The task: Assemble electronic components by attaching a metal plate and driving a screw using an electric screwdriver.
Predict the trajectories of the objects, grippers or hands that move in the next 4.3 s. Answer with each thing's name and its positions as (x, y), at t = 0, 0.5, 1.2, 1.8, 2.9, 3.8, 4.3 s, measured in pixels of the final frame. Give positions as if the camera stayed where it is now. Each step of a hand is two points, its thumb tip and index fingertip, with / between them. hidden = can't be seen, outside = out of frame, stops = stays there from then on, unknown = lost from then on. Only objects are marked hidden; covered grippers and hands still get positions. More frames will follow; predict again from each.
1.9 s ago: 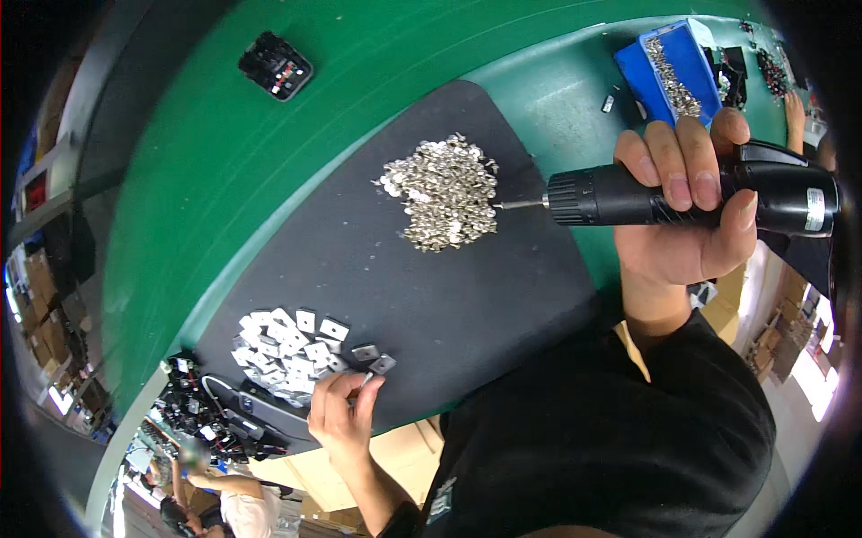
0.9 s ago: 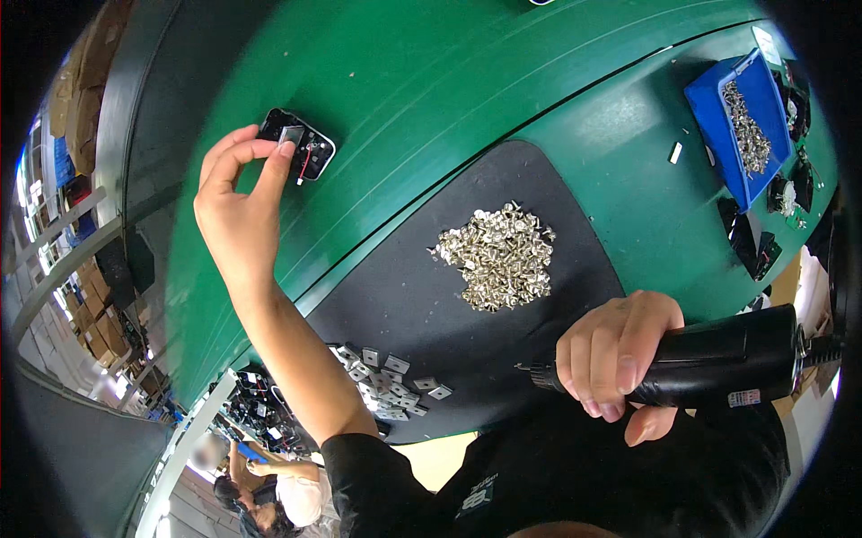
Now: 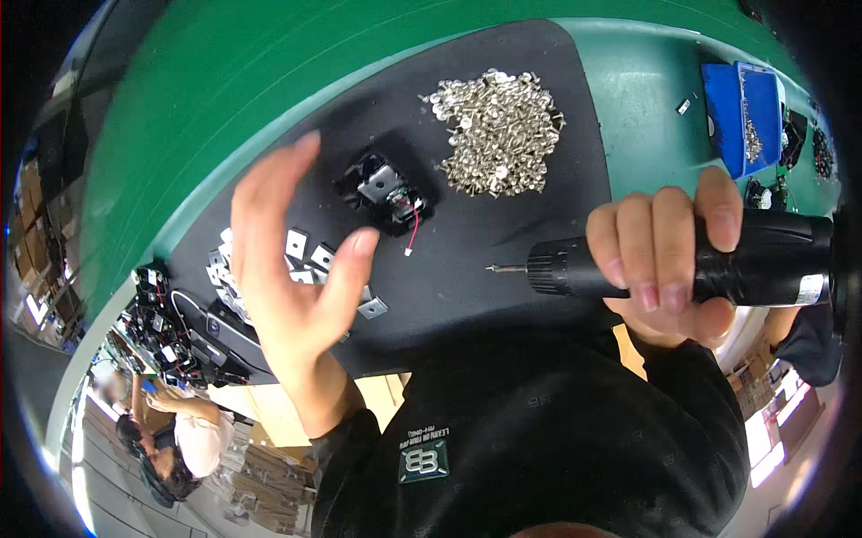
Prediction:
black electric screwdriver: (687, 261) (646, 318) (635, 334) (621, 334) (625, 315) (607, 321) (682, 272)
small silver screw: (490, 268) (475, 307) (470, 317) (448, 318) (464, 301) (466, 283) (498, 225)
left hand: (370, 232)/(318, 160) (490, 298)/(477, 274) (492, 307)/(482, 285) (479, 306)/(465, 289) (499, 311)/(480, 275) (502, 287)/(489, 262) (441, 248)/(355, 153)
right hand: (718, 354)/(724, 244) (712, 422)/(748, 317) (689, 452)/(737, 370) (692, 461)/(740, 364) (698, 438)/(743, 346) (649, 453)/(727, 388) (723, 438)/(802, 348)

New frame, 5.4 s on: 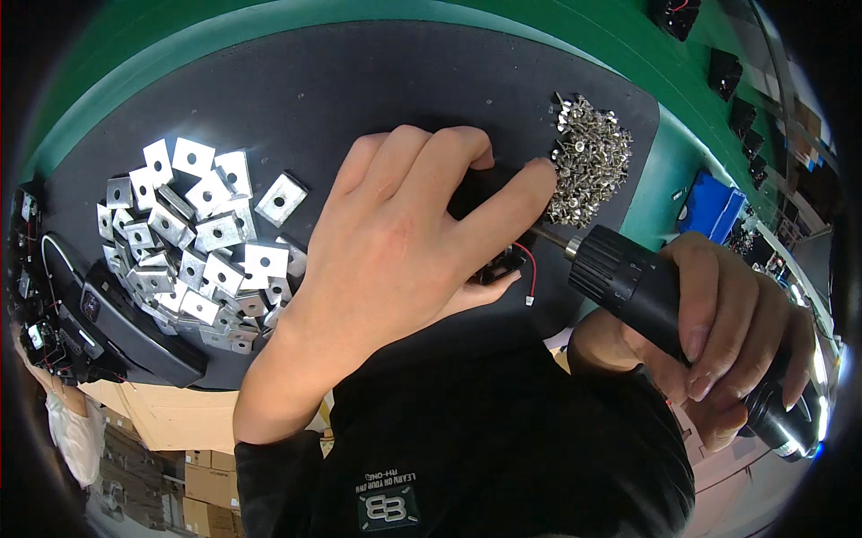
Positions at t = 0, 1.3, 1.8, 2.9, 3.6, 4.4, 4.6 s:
black electric screwdriver: (687, 320) (693, 336) (683, 342) (737, 309) (739, 284) (737, 295) (737, 285)
black housing with red wire: (482, 222) (492, 220) (509, 195) (483, 219) (485, 189) (494, 191) (493, 187)
metal plate with hole: hidden hidden hidden (483, 201) (489, 167) (500, 168) (498, 162)
left hand: (495, 259)/(531, 175) (501, 265)/(533, 177) (503, 237)/(535, 185) (470, 268)/(517, 158) (474, 237)/(509, 118) (478, 231)/(540, 125) (474, 232)/(527, 118)
right hand: (683, 449)/(760, 400) (689, 475)/(762, 434) (699, 487)/(756, 452) (762, 341)/(793, 307) (763, 301)/(785, 276) (767, 321)/(784, 289) (766, 307)/(782, 272)

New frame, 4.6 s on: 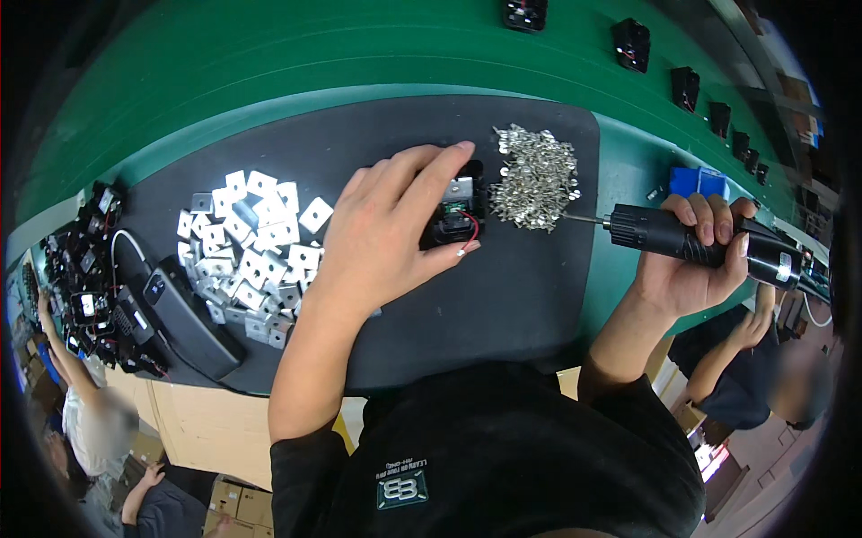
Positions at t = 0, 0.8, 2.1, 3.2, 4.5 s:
black electric screwdriver: (707, 242) (691, 226) (732, 260) (708, 245) (715, 246)
black housing with red wire: (454, 204) (117, 279) hidden hidden hidden
metal plate with hole: (458, 188) (111, 276) hidden hidden hidden
black housing with red wire: (525, 13) (525, 13) (525, 13) (525, 13) (408, 3)
metal plate with hole: hidden hidden (332, 249) outside outside
small silver screw: hidden hidden (680, 222) (657, 196) (664, 195)
left hand: (456, 247)/(464, 150) (142, 274)/(88, 266) (323, 264)/(333, 240) outside outside
right hand: (744, 248)/(750, 209) (734, 240)/(733, 211) (727, 276)/(742, 221) (714, 274)/(716, 227) (722, 283)/(730, 234)

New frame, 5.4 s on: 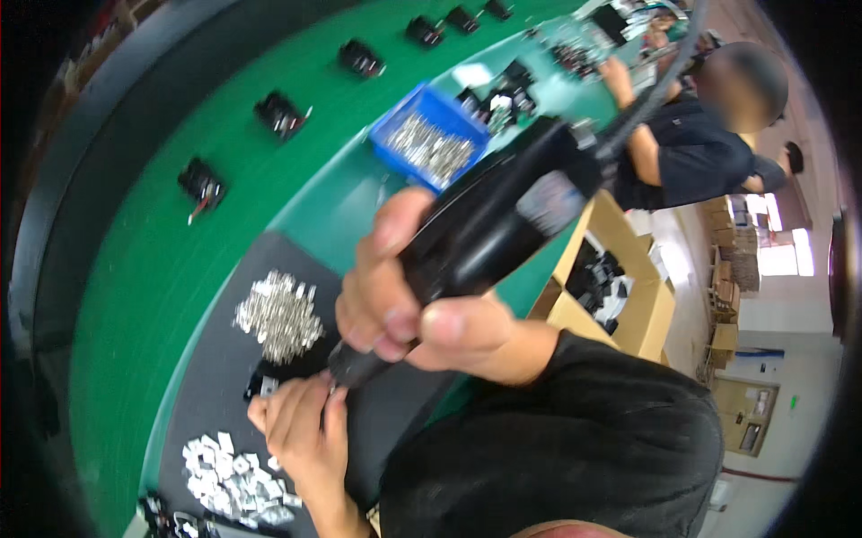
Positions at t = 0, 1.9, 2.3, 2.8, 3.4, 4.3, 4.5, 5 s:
black electric screwdriver: (458, 242) (327, 361) (320, 352) (266, 389) (247, 389) (254, 426) (278, 437) (265, 427)
black housing with red wire: (269, 383) (269, 383) (269, 383) (299, 380) (297, 379) (289, 393) (291, 393) (297, 391)
metal plate with hole: (268, 385) hidden hidden (285, 376) (283, 372) (280, 376) (284, 380) (287, 377)
small silver screw: hidden (284, 416) (291, 398) (245, 398) hidden hidden hidden hidden
left hand: (343, 389)/(325, 378) (316, 404)/(300, 395) (317, 407)/(235, 378) (327, 401)/(264, 364) (322, 397)/(267, 363) (317, 400)/(267, 367) (320, 401)/(268, 371) (323, 405)/(278, 372)
right hand: (449, 324)/(385, 208) (340, 431)/(273, 298) (337, 426)/(264, 300) (285, 447)/(222, 383) (266, 444)/(208, 383) (245, 467)/(239, 460) (257, 496)/(241, 493) (256, 489)/(243, 484)

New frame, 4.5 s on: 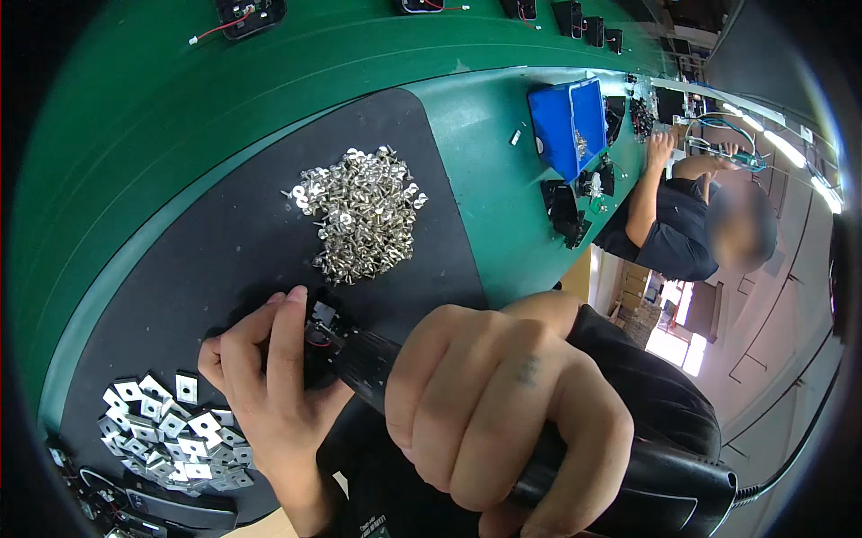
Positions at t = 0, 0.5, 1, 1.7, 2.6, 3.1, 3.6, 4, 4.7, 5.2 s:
black electric screwdriver: (532, 451) (537, 443) (430, 441) (428, 429) (473, 430) (477, 454) (475, 442) (511, 441) (628, 256) (610, 201)
black housing with red wire: (321, 334) (331, 331) (334, 339) (335, 342) (332, 340) (331, 338) (333, 343) (332, 338) (329, 325) (152, 453)
metal plate with hole: (323, 313) (333, 310) (334, 320) (334, 324) hidden hidden hidden hidden (321, 313) (138, 440)
left hand: (356, 350)/(292, 292) (366, 357)/(307, 296) (355, 367)/(306, 305) (360, 372)/(300, 307) (366, 365)/(314, 300) (359, 363)/(324, 301) (364, 366)/(325, 298) (370, 362)/(323, 292) (361, 349)/(304, 276) (203, 443)/(99, 442)
right hand: outside outside (519, 536)/(489, 520) outside/(512, 518) (487, 529)/(507, 537) outside outside/(526, 512) (534, 527)/outside (644, 269)/(679, 212) (642, 214)/(660, 180)

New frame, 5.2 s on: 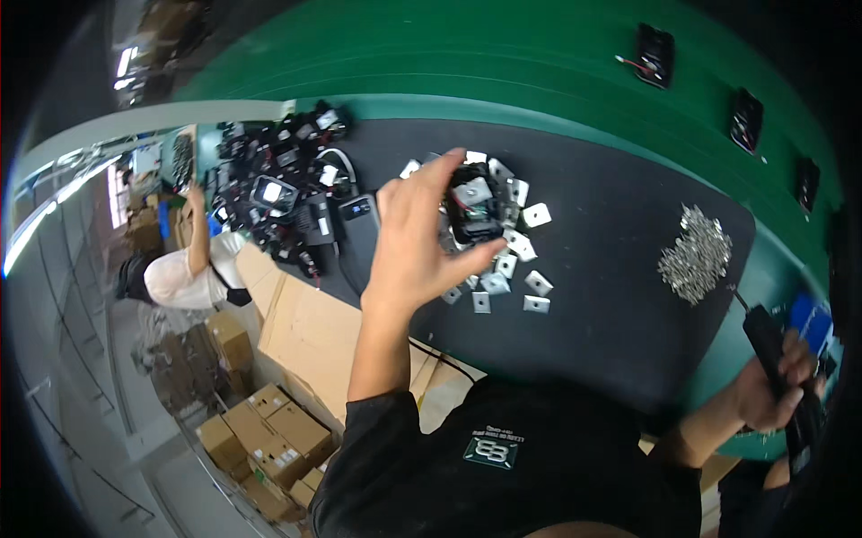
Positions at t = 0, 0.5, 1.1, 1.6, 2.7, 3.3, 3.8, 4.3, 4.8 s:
black electric screwdriver: (784, 377) (787, 376) (775, 376) (766, 389) (769, 391) (772, 384) (759, 408) (763, 415) (749, 448)
black housing with red wire: (474, 206) (295, 159) hidden hidden hidden hidden hidden hidden hidden
metal plate with hole: (473, 192) (296, 151) hidden hidden hidden hidden hidden hidden hidden
black housing with red wire: (655, 56) (655, 56) (655, 56) (655, 56) (612, 40) (610, 253) stops
metal plate with hole: hidden hidden (526, 214) (532, 188) (587, 32) (602, 243) (627, 248) stops
small silver screw: hidden (729, 284) (705, 307) (706, 326) (722, 323) (720, 311) (695, 329) (707, 336) (688, 371)
left hand: (491, 247)/(459, 157) (323, 168)/(275, 137) (500, 235)/(505, 207) (521, 197)/(528, 186) (591, 31)/(591, 6) (600, 239)/(612, 211) (655, 353)/(676, 318) (666, 336)/(687, 323) (667, 386)/(680, 357)
right hand: (791, 402)/(813, 386) (792, 401)/(816, 375) (785, 421)/(810, 381) (765, 428)/(787, 389) (742, 432)/(776, 389) (761, 433)/(792, 394) (754, 472)/(791, 436) (747, 481)/(787, 450) (758, 503)/(786, 468)

